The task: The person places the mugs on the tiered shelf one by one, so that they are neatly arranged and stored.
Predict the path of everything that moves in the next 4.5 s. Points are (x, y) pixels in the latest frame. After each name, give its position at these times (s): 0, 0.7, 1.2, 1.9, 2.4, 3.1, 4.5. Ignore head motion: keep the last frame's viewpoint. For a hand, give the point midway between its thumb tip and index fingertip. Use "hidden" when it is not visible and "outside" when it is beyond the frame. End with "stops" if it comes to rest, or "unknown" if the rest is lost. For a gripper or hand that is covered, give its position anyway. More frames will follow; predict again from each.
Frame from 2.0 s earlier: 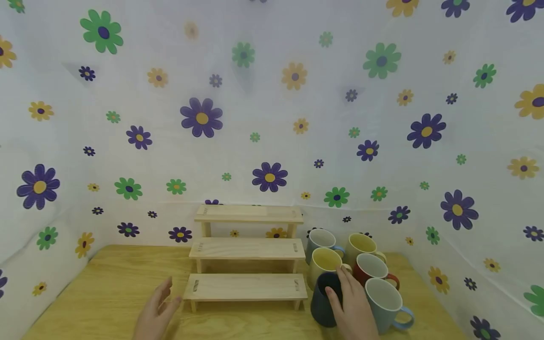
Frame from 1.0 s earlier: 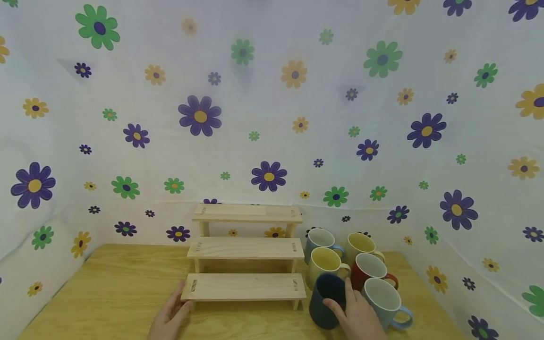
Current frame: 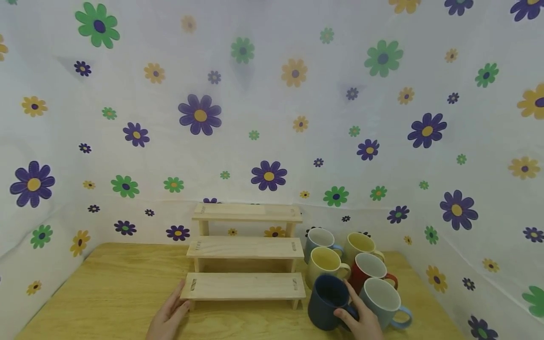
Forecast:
dark blue mug: (328, 302) (329, 302) (328, 302) (324, 290) (297, 263) (261, 227) (217, 194)
right hand: (339, 290) (341, 289) (341, 289) (339, 275) (314, 247) (275, 211) (228, 177)

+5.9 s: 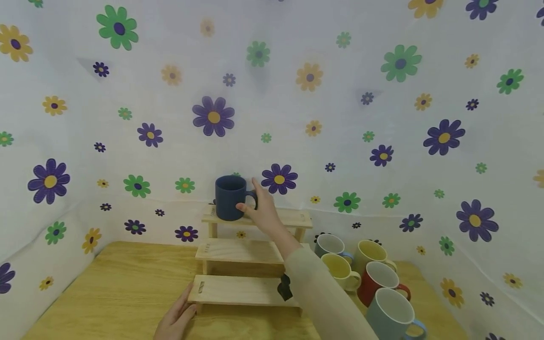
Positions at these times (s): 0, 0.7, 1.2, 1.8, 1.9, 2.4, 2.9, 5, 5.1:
right hand: (248, 190) (263, 235) (292, 261) (315, 273) (318, 275) (330, 278) (358, 280) (400, 302) (397, 300)

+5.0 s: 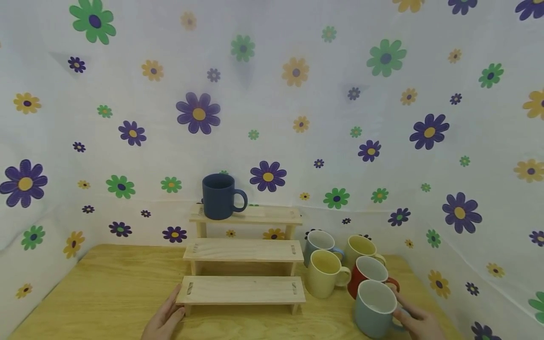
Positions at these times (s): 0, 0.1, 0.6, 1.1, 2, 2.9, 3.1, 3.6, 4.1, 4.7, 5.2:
light blue mug: (375, 308) (372, 307) (353, 286) (330, 253) (273, 201) (269, 197) (270, 197) (275, 198) stops
right hand: (389, 295) (386, 294) (367, 270) (342, 235) (285, 186) (281, 181) (283, 182) (291, 186) (301, 191) (321, 229) (326, 252)

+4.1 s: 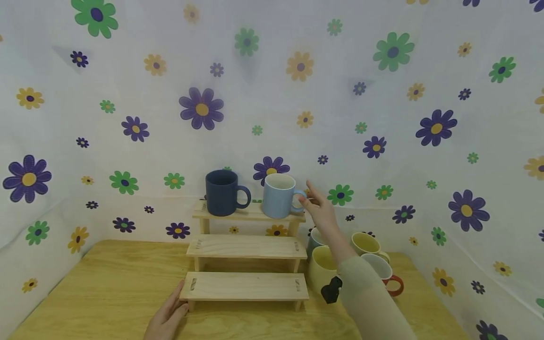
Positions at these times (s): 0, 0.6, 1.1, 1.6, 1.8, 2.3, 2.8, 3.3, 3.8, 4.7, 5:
yellow mug: (321, 268) (321, 268) (321, 268) (321, 268) (328, 273) (330, 274) (331, 274) (330, 276) (332, 280) (299, 255) (271, 243)
right hand: (304, 188) (325, 226) (330, 249) (332, 255) (332, 257) (334, 260) (337, 259) (339, 261) (344, 263) (317, 241) (288, 229)

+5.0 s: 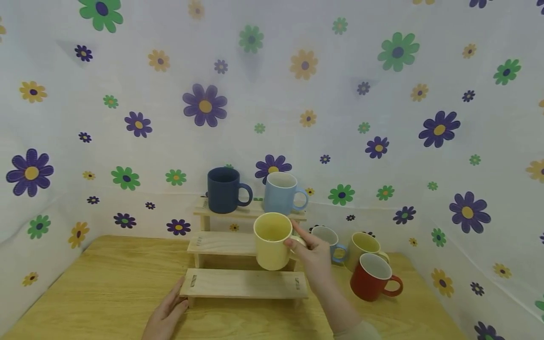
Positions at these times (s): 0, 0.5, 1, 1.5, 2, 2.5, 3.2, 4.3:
yellow mug: (273, 241) (234, 230) (218, 228) (214, 227) (219, 228) stops
right hand: (290, 228) (251, 215) (234, 212) (230, 210) (236, 213) (238, 214) (254, 227) (321, 253)

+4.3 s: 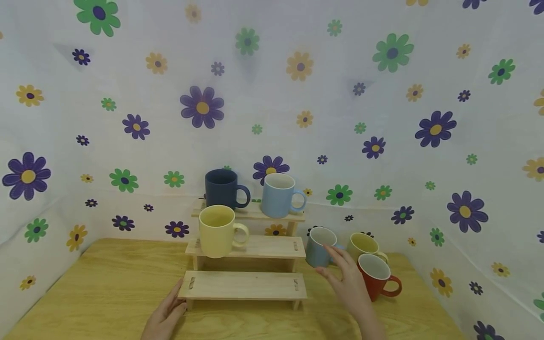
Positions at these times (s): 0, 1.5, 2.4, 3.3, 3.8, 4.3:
red mug: (372, 277) (368, 278) (366, 279) (351, 270) (320, 249) (295, 234)
right hand: (319, 254) (376, 267) (380, 270) (366, 258) (339, 234) (312, 220)

